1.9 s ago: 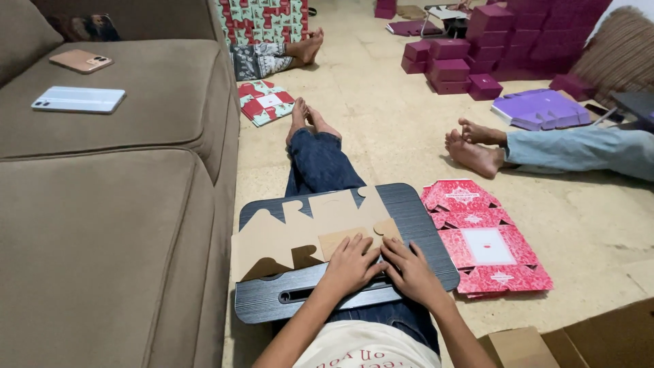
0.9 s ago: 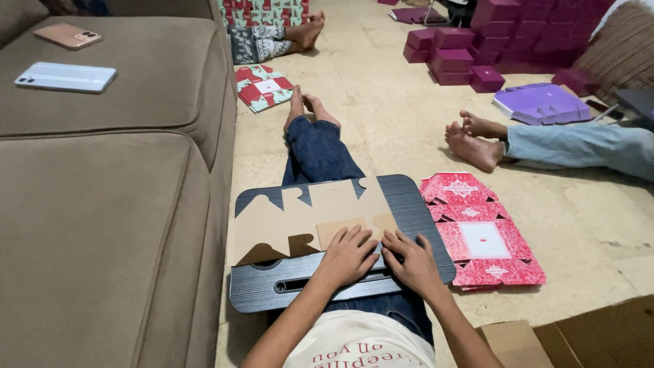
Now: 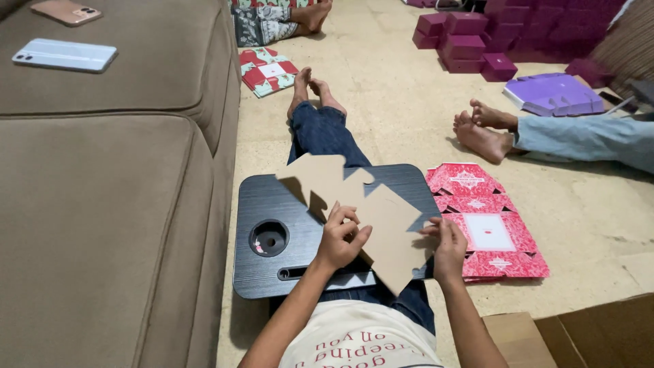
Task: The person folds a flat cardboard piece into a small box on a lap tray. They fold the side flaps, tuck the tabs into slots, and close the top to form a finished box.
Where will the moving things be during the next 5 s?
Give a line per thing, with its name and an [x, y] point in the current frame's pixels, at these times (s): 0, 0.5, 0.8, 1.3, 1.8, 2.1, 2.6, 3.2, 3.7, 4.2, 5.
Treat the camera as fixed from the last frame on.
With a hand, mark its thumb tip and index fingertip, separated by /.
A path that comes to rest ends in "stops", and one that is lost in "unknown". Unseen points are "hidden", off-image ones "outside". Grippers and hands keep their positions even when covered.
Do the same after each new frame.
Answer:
brown wood-grain cardboard box blank: [358, 215] [353, 216] [342, 215] [340, 212] [364, 220] [359, 220] [359, 220] [349, 210] [354, 199] [408, 235] [394, 214]
left hand: [371, 227]/[354, 241] [320, 217]/[313, 218] [325, 243]/[310, 224] [332, 234]/[316, 190] [341, 217]/[342, 199] [338, 294]/[352, 280] [341, 304]/[358, 279] [349, 278]/[352, 262] [326, 243]/[325, 251] [333, 262]/[335, 235] [297, 237]/[324, 243]
right hand: [447, 220]/[433, 219] [410, 232]/[411, 232] [392, 241]/[390, 242] [374, 260]/[368, 266] [344, 296]/[340, 299] [369, 266]/[361, 273] [372, 260]/[364, 269] [379, 254]/[370, 264] [362, 292]/[355, 288] [360, 258]/[355, 265] [352, 230]/[352, 248]

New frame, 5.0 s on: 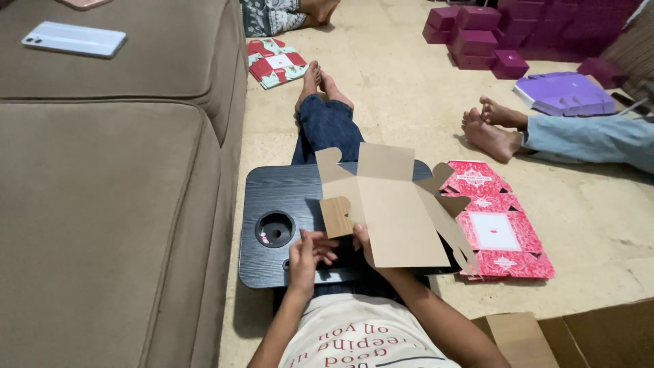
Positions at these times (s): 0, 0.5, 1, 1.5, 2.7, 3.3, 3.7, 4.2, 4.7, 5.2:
brown wood-grain cardboard box blank: [401, 209] [395, 214] [389, 211] [387, 212] [367, 200] [370, 200] [365, 207] [364, 204] [369, 210] [361, 205]
left hand: [303, 228]/[329, 235] [334, 229]/[344, 244] [332, 229]/[343, 246] [332, 228]/[341, 245] [314, 233]/[319, 247] [336, 229]/[343, 244] [332, 232]/[335, 249] [331, 227]/[342, 246] [337, 229]/[344, 253] [337, 227]/[344, 251]
right hand: [358, 223]/[357, 241] [345, 223]/[342, 246] [347, 224]/[346, 241] [345, 224]/[348, 248] [353, 223]/[353, 239] [348, 226]/[348, 244] [355, 222]/[348, 244] [354, 222]/[357, 253] stops

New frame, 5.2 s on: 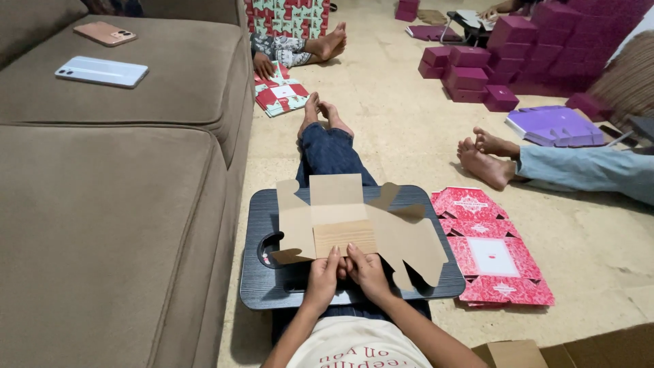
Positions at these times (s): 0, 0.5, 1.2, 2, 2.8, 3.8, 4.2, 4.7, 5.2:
brown wood-grain cardboard box blank: [360, 227] [353, 227] [349, 231] [346, 227] [346, 224] [348, 229] [352, 227] [349, 228] [355, 223]
right hand: [351, 244]/[352, 271] [353, 244]/[355, 273] [350, 243]/[345, 268] [361, 247]/[361, 266] [381, 241]/[366, 264] [384, 246]/[375, 263] [412, 250]/[409, 255] [396, 243]/[400, 262] [403, 240]/[399, 259]

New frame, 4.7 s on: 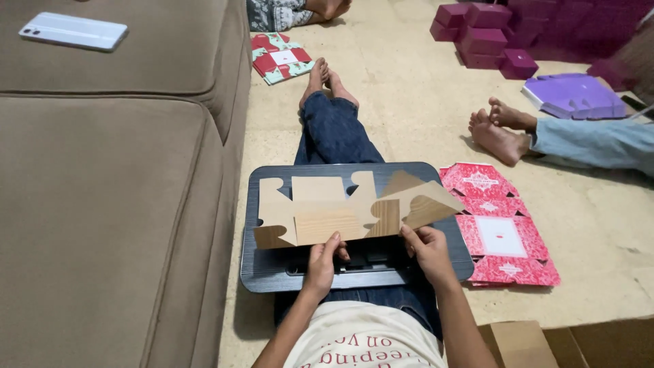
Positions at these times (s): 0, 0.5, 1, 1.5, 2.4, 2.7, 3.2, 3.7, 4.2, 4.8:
left hand: [337, 234]/[345, 245] [339, 235]/[347, 247] [339, 234]/[346, 244] [337, 233]/[345, 243] [339, 236]/[347, 246] [335, 234]/[347, 246] [331, 232]/[342, 243] [329, 230]/[339, 240] [328, 229]/[338, 240] [350, 254]/[366, 259]
right hand: [403, 226]/[407, 246] [410, 223]/[406, 243] [423, 216]/[422, 228] [439, 214]/[434, 229] [448, 218]/[441, 230] [448, 220]/[444, 234] [447, 218]/[443, 231] [444, 213]/[436, 227] [444, 212]/[435, 226] [439, 210]/[442, 204]

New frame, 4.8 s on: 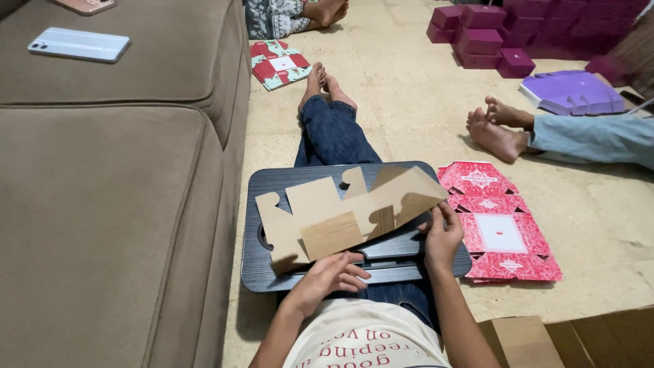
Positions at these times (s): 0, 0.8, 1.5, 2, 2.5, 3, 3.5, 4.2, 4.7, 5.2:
brown wood-grain cardboard box blank: [349, 215] [345, 212] [362, 158] [361, 158] [352, 192] [343, 200] [335, 192] [318, 225] [319, 215] [318, 213]
left hand: [348, 253]/[364, 258] [339, 228]/[340, 218] [340, 144]/[342, 137] [367, 182]/[350, 164] [392, 204]/[372, 171] [386, 208]/[371, 178] [363, 194]/[350, 166] [364, 259]/[369, 246] [355, 220]/[359, 216] [353, 216]/[361, 213]
right hand: [436, 208]/[439, 203] [431, 210]/[431, 203] [403, 256]/[394, 268] [460, 227]/[423, 226] [444, 218]/[438, 223] [409, 220]/[403, 225] [413, 231]/[457, 188] [402, 215]/[401, 210] [386, 231]/[385, 213] [386, 213]/[390, 202]

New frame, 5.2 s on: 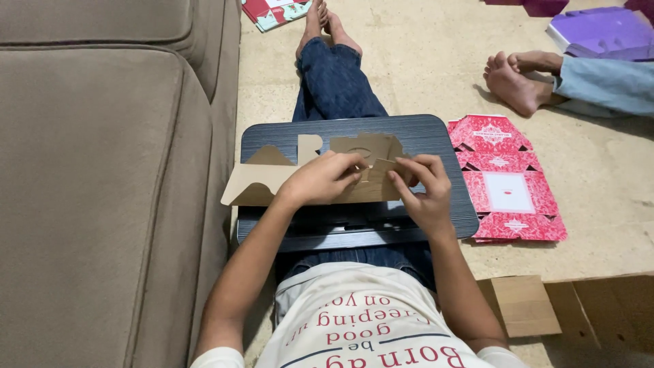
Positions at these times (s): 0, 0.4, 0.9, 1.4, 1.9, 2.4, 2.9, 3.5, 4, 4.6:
brown wood-grain cardboard box blank: [319, 171] [318, 170] [316, 174] [315, 179] [318, 182] [314, 185] [312, 182] [293, 122] [382, 148] [380, 151]
left hand: [358, 174]/[366, 171] [359, 182]/[367, 174] [363, 189]/[370, 183] [366, 161]/[372, 146] [356, 163]/[356, 117] [354, 157]/[337, 115] [416, 278]/[413, 267] [420, 283]/[426, 259] [368, 245]/[377, 203] [315, 189]/[323, 176]
right hand: [393, 171]/[399, 158] [388, 177]/[387, 166] [384, 181]/[380, 175] [375, 195]/[371, 188] [375, 197]/[371, 190] [367, 201]/[367, 188] [301, 226]/[305, 230] [369, 78]/[367, 75] [436, 96]/[430, 84] [454, 154]/[448, 127]

